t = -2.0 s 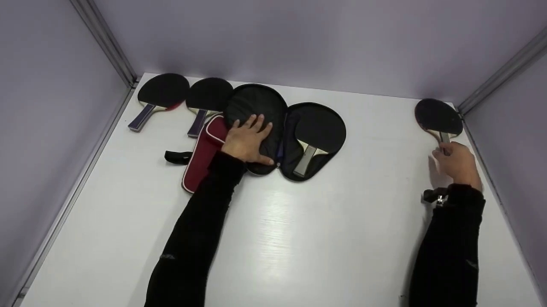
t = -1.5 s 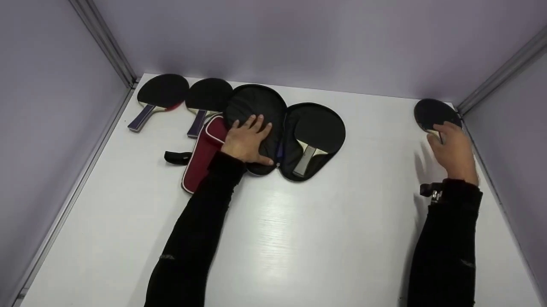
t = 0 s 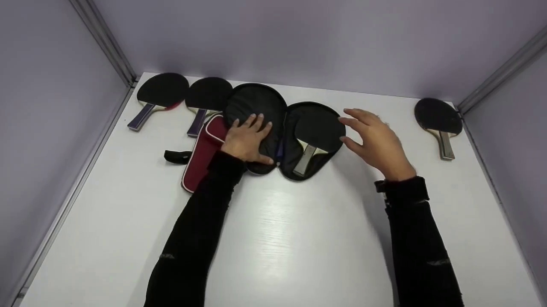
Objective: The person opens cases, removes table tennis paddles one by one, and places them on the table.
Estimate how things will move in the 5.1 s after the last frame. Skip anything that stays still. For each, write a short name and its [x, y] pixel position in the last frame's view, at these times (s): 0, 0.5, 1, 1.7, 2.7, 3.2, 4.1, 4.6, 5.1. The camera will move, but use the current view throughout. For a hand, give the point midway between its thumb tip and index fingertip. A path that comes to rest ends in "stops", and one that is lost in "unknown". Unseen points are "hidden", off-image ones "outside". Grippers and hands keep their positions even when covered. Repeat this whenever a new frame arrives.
black table tennis paddle with grey handle: [317, 136] [317, 136] [317, 136] [318, 136] [319, 132] [324, 128] [327, 115] [339, 110] [356, 103]
right hand: [342, 128] [320, 144] [307, 164] [298, 171] [304, 160] [312, 150] [342, 120] [355, 116] [378, 108]

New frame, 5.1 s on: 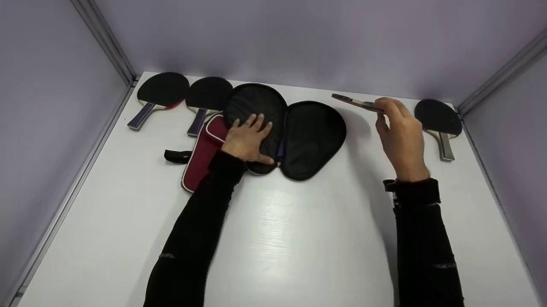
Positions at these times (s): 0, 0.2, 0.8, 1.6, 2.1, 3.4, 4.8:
black table tennis paddle with grey handle: [356, 103] [365, 101] [387, 101] [394, 108] [396, 107] [395, 118] [395, 118]
right hand: [379, 109] [388, 107] [411, 107] [418, 116] [417, 119] [402, 145] [340, 136]

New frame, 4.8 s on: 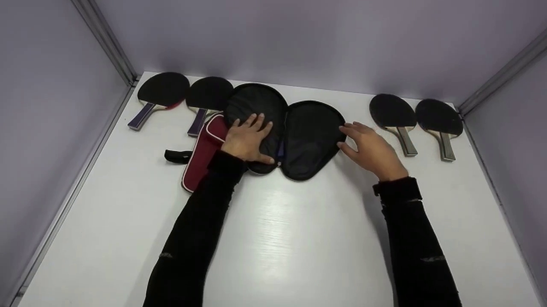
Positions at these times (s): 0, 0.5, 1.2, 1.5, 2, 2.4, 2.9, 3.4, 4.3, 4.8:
blue paddle case with black lining: [285, 133] [285, 133] [286, 133] [286, 132] [289, 131] [296, 132] [301, 133] [308, 133] [312, 135] [312, 136]
left hand: [274, 141] [266, 131] [235, 115] [239, 113] [251, 106] [272, 105] [292, 116] [308, 129] [301, 158] [293, 158]
right hand: [340, 136] [329, 149] [331, 149] [332, 149] [333, 150] [333, 150] [333, 149] [335, 149] [344, 147] [309, 164]

